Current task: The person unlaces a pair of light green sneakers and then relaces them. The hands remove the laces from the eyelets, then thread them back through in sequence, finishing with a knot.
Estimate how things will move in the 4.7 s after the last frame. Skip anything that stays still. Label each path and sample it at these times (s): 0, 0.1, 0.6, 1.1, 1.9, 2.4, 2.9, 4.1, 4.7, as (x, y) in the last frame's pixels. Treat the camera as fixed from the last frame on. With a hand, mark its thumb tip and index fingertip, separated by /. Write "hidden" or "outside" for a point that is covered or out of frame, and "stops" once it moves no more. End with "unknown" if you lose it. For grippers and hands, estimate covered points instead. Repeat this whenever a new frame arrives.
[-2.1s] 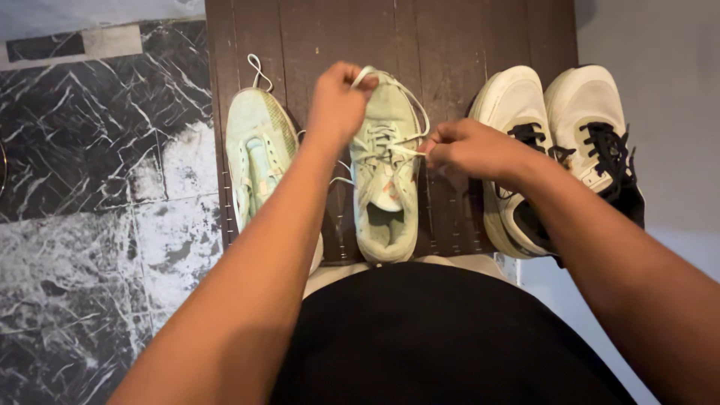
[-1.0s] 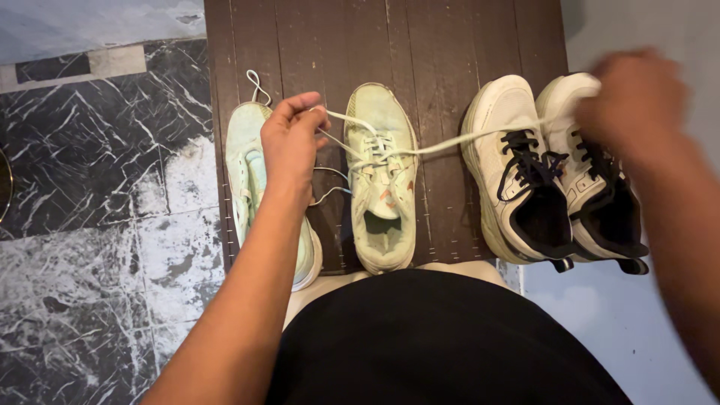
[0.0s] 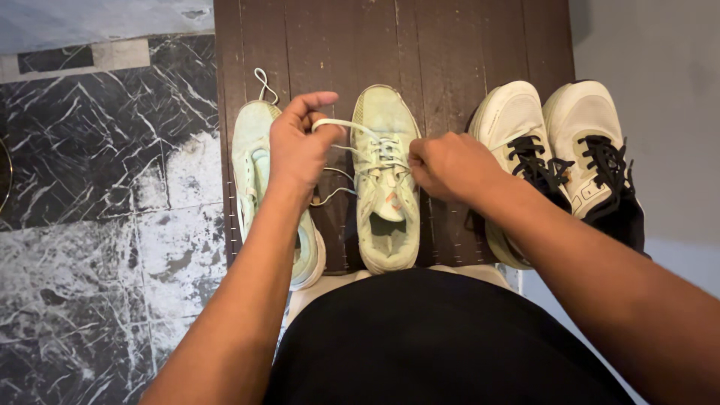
pale green shoelace: (377, 151) (379, 152) (411, 152) (390, 156) (396, 154) (409, 146) (423, 147) (382, 139) (379, 138)
left hand: (343, 133)/(337, 100) (356, 154)/(348, 111) (383, 192)/(360, 124) (369, 155)/(367, 134) (375, 179)/(360, 146) (360, 149)/(354, 142) (356, 166)/(363, 155) (395, 180)/(389, 169) (393, 181)/(385, 171)
right hand: (417, 165)/(421, 164) (423, 168)/(431, 162) (528, 131)/(539, 125) (444, 151)/(442, 126) (446, 148)/(453, 140) (512, 111)/(503, 98) (655, 92)/(650, 90) (398, 147)/(391, 143) (400, 159)/(400, 153)

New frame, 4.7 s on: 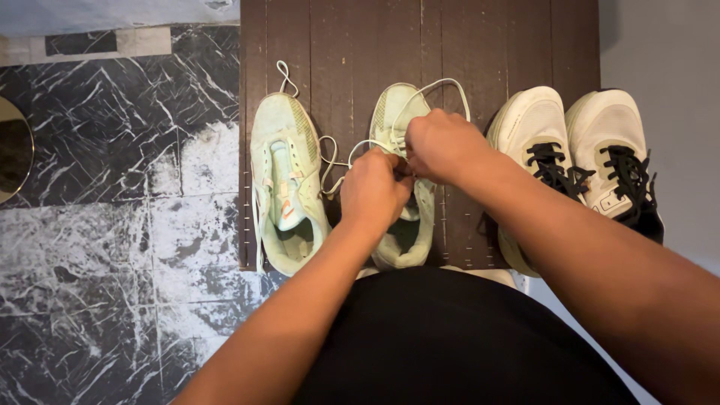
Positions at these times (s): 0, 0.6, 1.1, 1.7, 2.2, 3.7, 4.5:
pale green shoelace: (398, 137) (399, 140) (399, 142) (406, 143) (401, 143) (404, 146) (416, 169)
left hand: (409, 180)/(402, 170) (408, 177)/(400, 174) (408, 177)/(401, 172) (407, 177)/(403, 176) (405, 179)/(401, 174) (417, 179)/(406, 184) (350, 287)/(342, 281)
right hand: (418, 160)/(418, 153) (410, 152)/(416, 160) (412, 150)/(416, 159) (416, 149)/(417, 152) (411, 154)/(416, 156) (411, 160)/(418, 163) (489, 78)/(486, 89)

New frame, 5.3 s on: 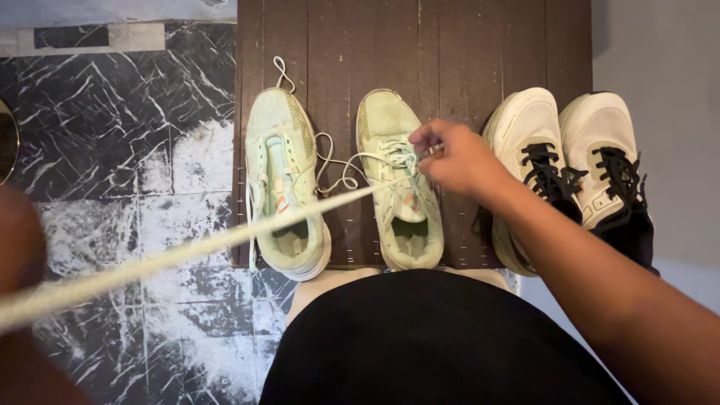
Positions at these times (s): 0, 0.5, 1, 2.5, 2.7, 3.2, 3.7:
pale green shoelace: (374, 188) (389, 166) (425, 165) (403, 150) (413, 151) (402, 143) (396, 143)
right hand: (421, 167)/(412, 145) (410, 192)/(409, 194) (553, 93)/(549, 97) (406, 262)/(404, 259) (396, 202)/(406, 212) (405, 164)/(402, 158) (389, 170)/(387, 159)

